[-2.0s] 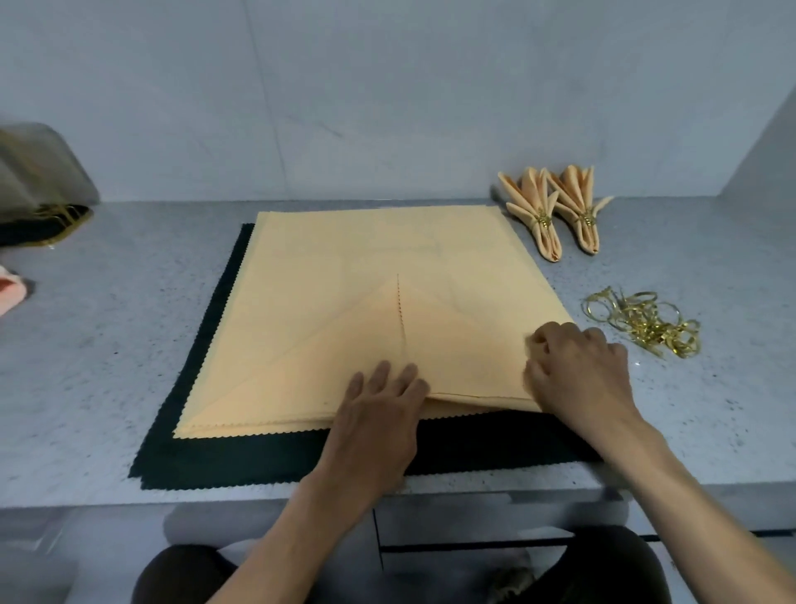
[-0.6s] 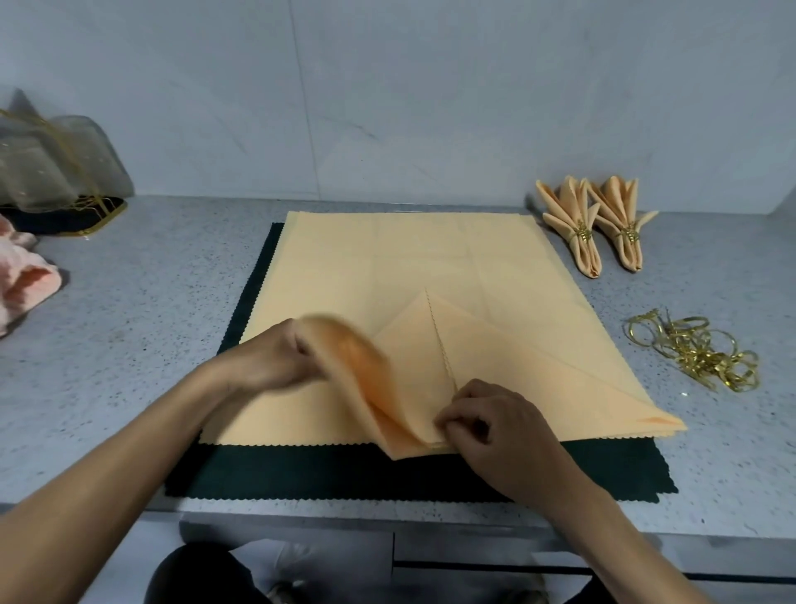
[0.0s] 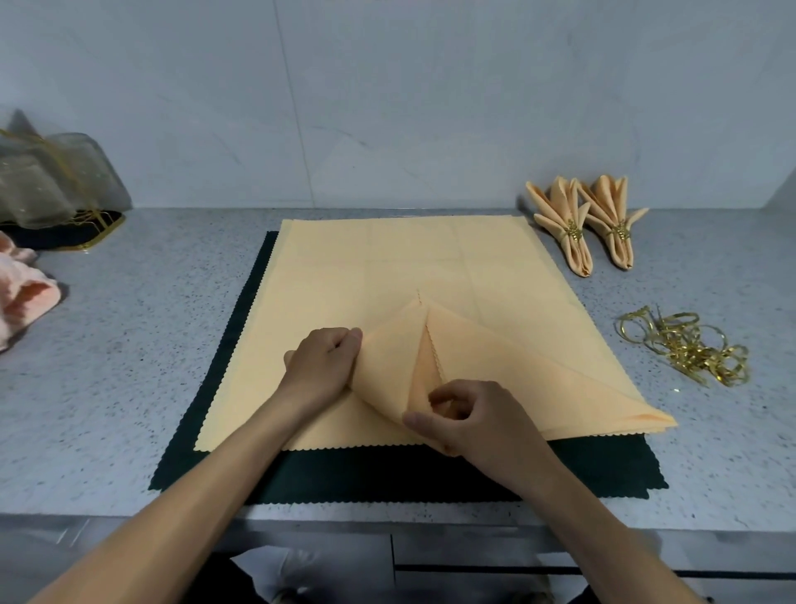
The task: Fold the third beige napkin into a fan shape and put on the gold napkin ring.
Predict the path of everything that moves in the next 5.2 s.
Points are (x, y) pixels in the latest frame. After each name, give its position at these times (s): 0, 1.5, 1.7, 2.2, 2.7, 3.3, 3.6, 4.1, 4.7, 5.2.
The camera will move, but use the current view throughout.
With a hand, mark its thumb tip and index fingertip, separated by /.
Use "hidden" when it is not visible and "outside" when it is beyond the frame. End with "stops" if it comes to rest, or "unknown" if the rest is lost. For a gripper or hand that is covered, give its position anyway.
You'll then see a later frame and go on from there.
beige cloth napkin: (442, 371) (442, 372) (451, 365) (454, 373) (452, 407) (445, 400) (428, 375) (409, 368) (409, 367) (434, 386)
left hand: (364, 326)/(344, 361) (400, 339)/(405, 318) (425, 369)/(430, 361) (460, 448)/(468, 443) (406, 450)/(405, 446) (402, 440)/(403, 434) (414, 442)/(398, 440) (390, 429)/(392, 424) (390, 395)/(394, 401) (376, 389)/(389, 355)
right hand: (404, 415)/(421, 407) (435, 400)/(424, 407) (447, 395)/(429, 397) (566, 368)/(562, 369) (568, 436)/(546, 425) (580, 474)/(544, 458) (510, 328)/(506, 344) (462, 317)/(440, 311) (450, 316)/(443, 303) (478, 361)/(479, 338)

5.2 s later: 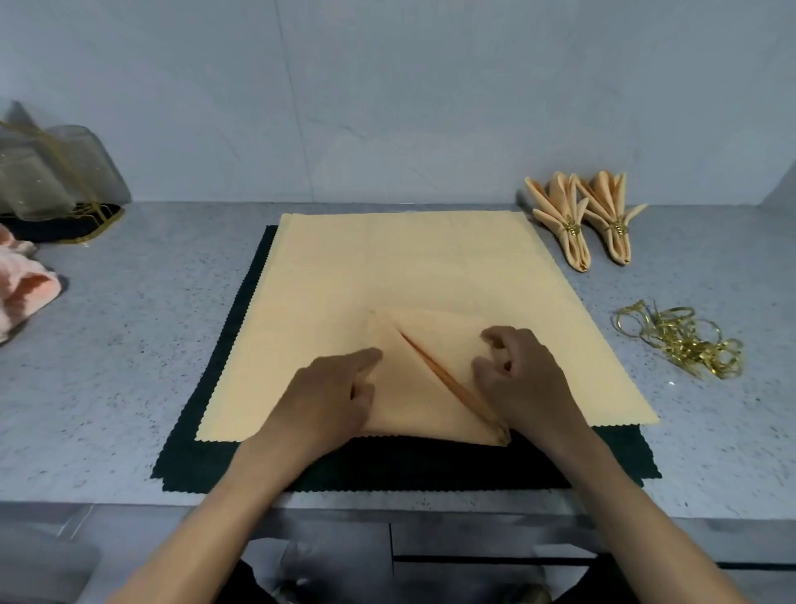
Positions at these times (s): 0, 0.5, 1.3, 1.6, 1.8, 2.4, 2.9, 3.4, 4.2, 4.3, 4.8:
beige cloth napkin: (433, 377) (431, 382) (431, 380) (435, 375) (441, 364) (458, 384) (461, 378) (451, 370) (461, 358) stops
left hand: (375, 380)/(388, 347) (394, 392)/(389, 356) (367, 341)/(365, 328) (384, 324)/(396, 319) (384, 305)/(402, 298) (449, 353)/(454, 323) (441, 347)/(439, 317) (404, 433)/(419, 401) (421, 348)/(410, 362) (422, 345)/(409, 360) (430, 361)/(419, 368)
right hand: (476, 353)/(478, 331) (449, 388)/(457, 350) (451, 387)/(454, 362) (454, 385)/(458, 375) (458, 379)/(464, 381) (465, 326)/(472, 309) (489, 391)/(484, 377) (492, 389)/(498, 394) (485, 387)/(498, 401) (486, 390)/(500, 401) (497, 409)/(505, 415)

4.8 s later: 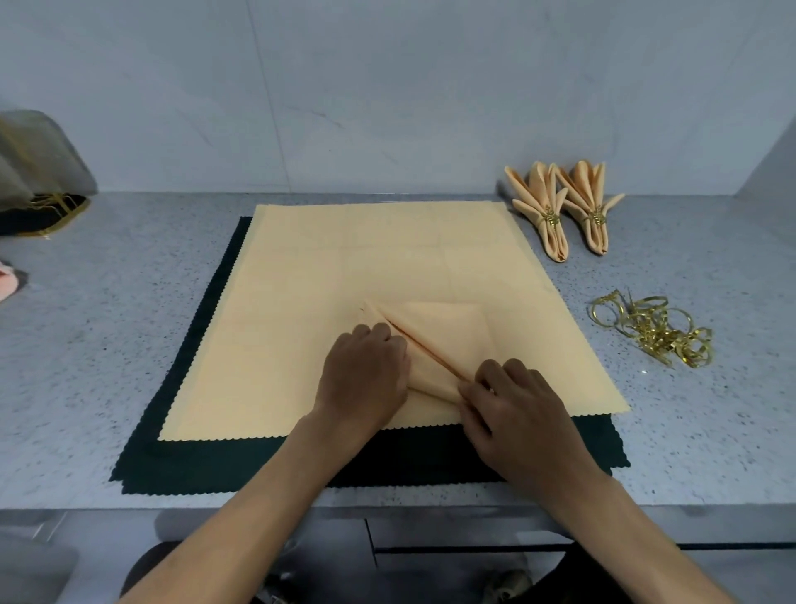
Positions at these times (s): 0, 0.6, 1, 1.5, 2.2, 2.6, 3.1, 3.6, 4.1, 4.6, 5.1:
beige cloth napkin: (438, 352) (468, 379) (461, 396) (450, 382) (443, 384) (450, 385) (459, 388) (437, 387) (409, 387) (411, 383) (435, 359)
left hand: (403, 354)/(393, 362) (425, 375)/(415, 382) (448, 385)/(431, 358) (443, 375)/(427, 410) (444, 391)/(454, 382) (440, 385)/(451, 385) (434, 381)/(447, 380) (405, 382)/(408, 379) (374, 436)/(399, 379) (373, 401)/(396, 383) (388, 364)/(382, 367)
right hand: (470, 402)/(478, 407) (421, 410)/(409, 399) (543, 428)/(488, 409) (473, 362)/(468, 346) (463, 355)/(467, 350) (389, 488)/(416, 467) (539, 389)/(522, 384) (467, 384)/(472, 387) (423, 383)/(422, 382) (424, 383)/(420, 383) (472, 383)/(460, 327)

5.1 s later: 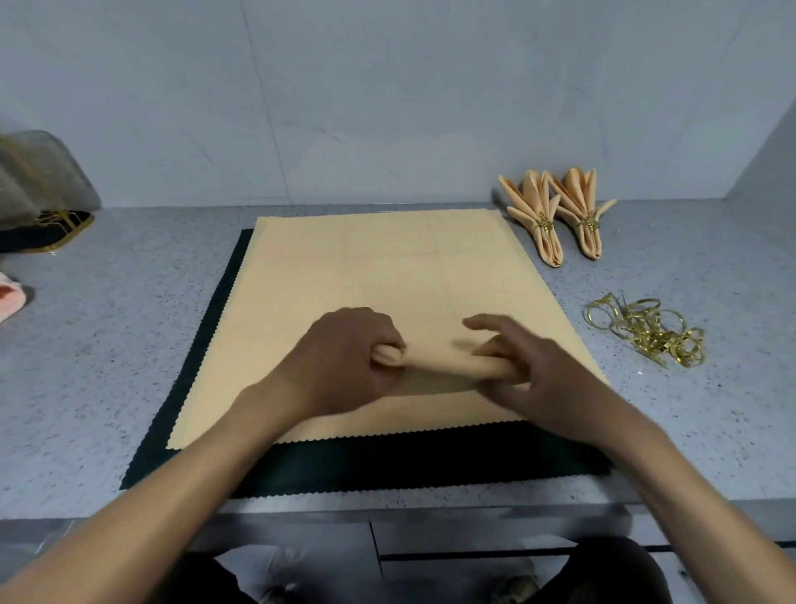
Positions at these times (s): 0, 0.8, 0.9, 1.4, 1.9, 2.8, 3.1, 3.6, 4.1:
beige cloth napkin: (435, 364) (407, 387) (404, 387) (435, 397) (435, 394) (425, 368) (427, 363) (447, 364) (448, 356)
left hand: (390, 370)/(384, 372) (377, 402)/(394, 364) (390, 385)/(402, 328) (427, 390)/(433, 343) (421, 425)/(428, 356) (404, 361)/(388, 372) (397, 350)/(376, 363) (427, 371)/(414, 367) (418, 348)/(431, 328)
right hand: (472, 387)/(459, 332) (425, 379)/(428, 333) (426, 379)/(427, 334) (452, 410)/(437, 377) (455, 401)/(456, 357) (470, 365)/(461, 353) (466, 354)/(463, 353) (494, 379)/(476, 336) (485, 380)/(474, 339)

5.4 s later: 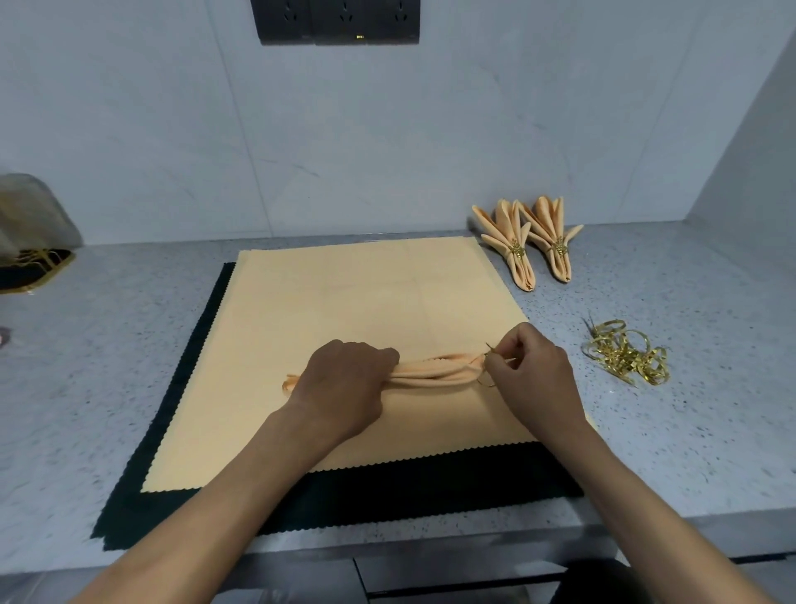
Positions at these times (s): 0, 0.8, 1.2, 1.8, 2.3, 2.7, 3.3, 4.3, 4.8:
beige cloth napkin: (410, 372) (417, 389) (425, 388) (414, 404) (413, 409) (407, 413) (417, 413) (412, 398) (421, 397)
gold leaf napkin ring: (489, 367) (507, 388) (495, 395) (445, 405) (441, 409) (421, 413) (423, 410) (411, 399) (422, 405)
left hand: (370, 371)/(381, 367) (388, 382)/(392, 382) (398, 379)/(398, 381) (403, 395)/(405, 396) (409, 405)/(407, 406) (390, 406)/(394, 398) (418, 405)/(412, 396) (393, 376)/(403, 361) (380, 404)/(382, 397)
right hand: (494, 356)/(504, 360) (484, 412)/(476, 353) (485, 417)/(449, 337) (445, 424)/(438, 386) (435, 434)/(428, 401) (443, 432)/(443, 408) (450, 420)/(449, 422) (423, 381)/(418, 352) (459, 411)/(451, 400)

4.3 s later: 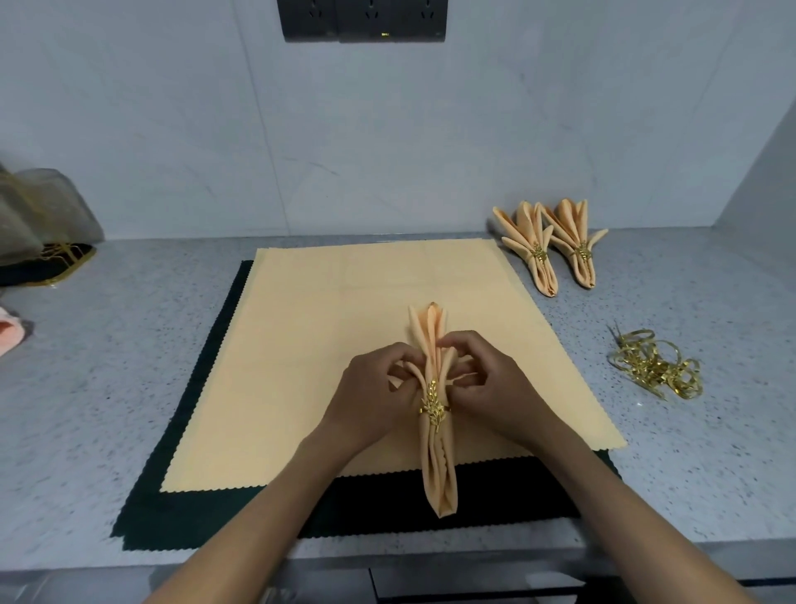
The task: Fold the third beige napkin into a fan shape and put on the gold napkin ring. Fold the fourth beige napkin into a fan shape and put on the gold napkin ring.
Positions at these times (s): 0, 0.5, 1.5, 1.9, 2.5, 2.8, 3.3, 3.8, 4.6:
beige cloth napkin: (434, 405) (441, 403) (438, 403) (434, 401) (462, 387) (537, 329) (646, 227) (634, 235) (640, 236)
gold leaf napkin ring: (433, 406) (443, 412) (436, 415) (434, 407) (462, 400) (537, 343) (647, 231) (636, 239) (644, 239)
left hand: (414, 381)/(426, 367) (400, 409)/(402, 402) (397, 331)/(406, 329) (359, 381)/(350, 352) (414, 411)/(422, 385) (466, 372)/(471, 358) (517, 313)/(513, 311) (518, 311)/(516, 310) (454, 431)/(453, 412)
right hand: (445, 388)/(440, 358) (481, 419)/(472, 407) (469, 331)/(468, 327) (499, 359)/(518, 357) (442, 393)/(474, 427) (521, 330)/(557, 363) (625, 229)/(652, 257) (616, 245)/(644, 263) (506, 423)/(505, 412)

